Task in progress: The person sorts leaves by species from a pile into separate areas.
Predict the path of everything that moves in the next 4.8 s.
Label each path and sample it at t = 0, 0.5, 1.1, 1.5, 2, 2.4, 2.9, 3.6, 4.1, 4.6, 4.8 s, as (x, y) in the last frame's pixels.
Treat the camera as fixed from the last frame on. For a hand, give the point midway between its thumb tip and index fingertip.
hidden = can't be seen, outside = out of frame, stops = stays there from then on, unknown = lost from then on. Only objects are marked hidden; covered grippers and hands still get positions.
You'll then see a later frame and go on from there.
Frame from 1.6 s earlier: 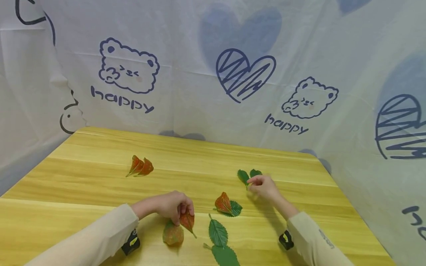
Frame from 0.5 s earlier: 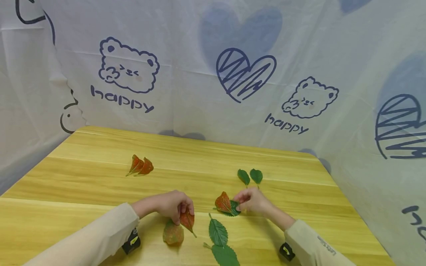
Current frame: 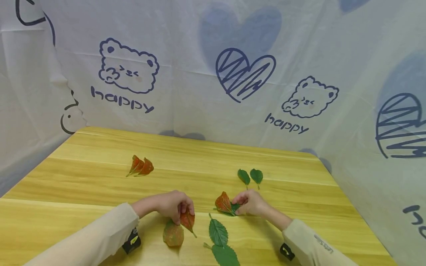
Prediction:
small red leaf: (223, 202) (223, 202) (223, 202) (223, 202) (223, 202) (220, 207) (217, 211) (214, 193) (205, 183) (193, 171) (187, 167)
left hand: (186, 215) (193, 209) (209, 194) (215, 191) (219, 190) (217, 196) (209, 203) (209, 187) (202, 176) (189, 169) (183, 163)

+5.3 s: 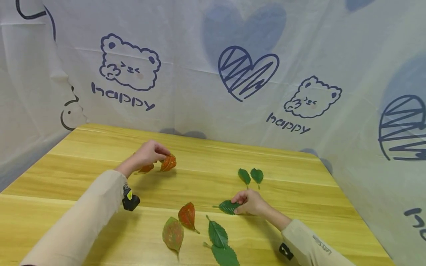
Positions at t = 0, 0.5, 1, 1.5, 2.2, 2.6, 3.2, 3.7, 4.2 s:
small red leaf: (168, 163) (157, 163) (155, 166) stops
left hand: (169, 154) (160, 154) (157, 157) (156, 155) (171, 167) (176, 185) (176, 211) (176, 224) (175, 225)

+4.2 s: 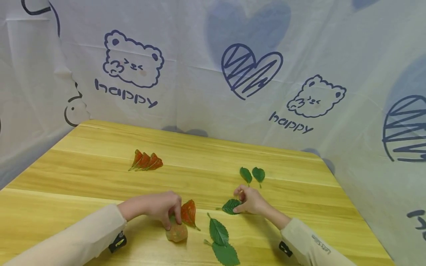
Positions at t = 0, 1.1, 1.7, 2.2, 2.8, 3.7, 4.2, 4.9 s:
small green leaf: (232, 206) (238, 207) (244, 197) (256, 196) (269, 193) (276, 179) (271, 177) (269, 178)
right hand: (232, 200) (237, 204) (245, 189) (256, 186) (266, 184) (274, 173) (270, 170) (266, 171)

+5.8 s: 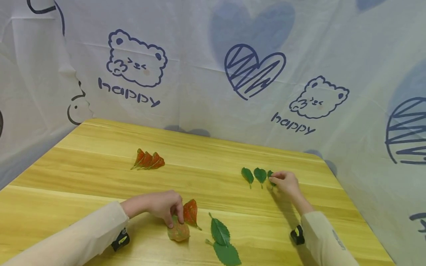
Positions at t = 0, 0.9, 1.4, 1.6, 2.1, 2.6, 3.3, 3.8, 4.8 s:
large red-green leaf: (178, 231) (178, 231) (179, 231) (179, 231) (181, 231) (182, 231) (189, 225) (177, 201) (143, 176)
left hand: (178, 221) (178, 221) (178, 221) (178, 221) (175, 221) (174, 223) (183, 213) (182, 186) (150, 168)
right hand: (266, 176) (238, 196) (224, 215) (222, 218) (221, 221) stops

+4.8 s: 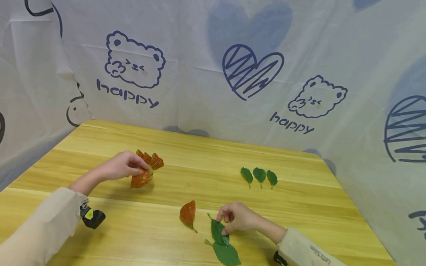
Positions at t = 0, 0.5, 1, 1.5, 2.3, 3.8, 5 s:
large red-green leaf: (142, 177) (130, 176) (126, 176) (123, 176) hidden (123, 175) (123, 175)
left hand: (149, 169) (138, 167) (134, 167) (133, 167) (156, 162) (190, 205) (190, 212)

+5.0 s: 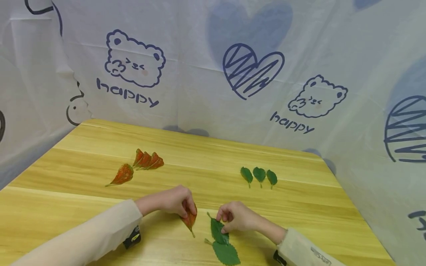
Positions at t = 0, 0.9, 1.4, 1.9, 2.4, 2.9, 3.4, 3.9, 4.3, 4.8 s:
serrated green leaf: (219, 231) (219, 232) (225, 232) (230, 216) (245, 204) (254, 200) (252, 198) (250, 199) (250, 200) (247, 197)
right hand: (218, 222) (210, 227) (220, 223) (226, 209) (243, 198) (251, 195) (250, 195) (250, 193) (248, 194) (238, 203)

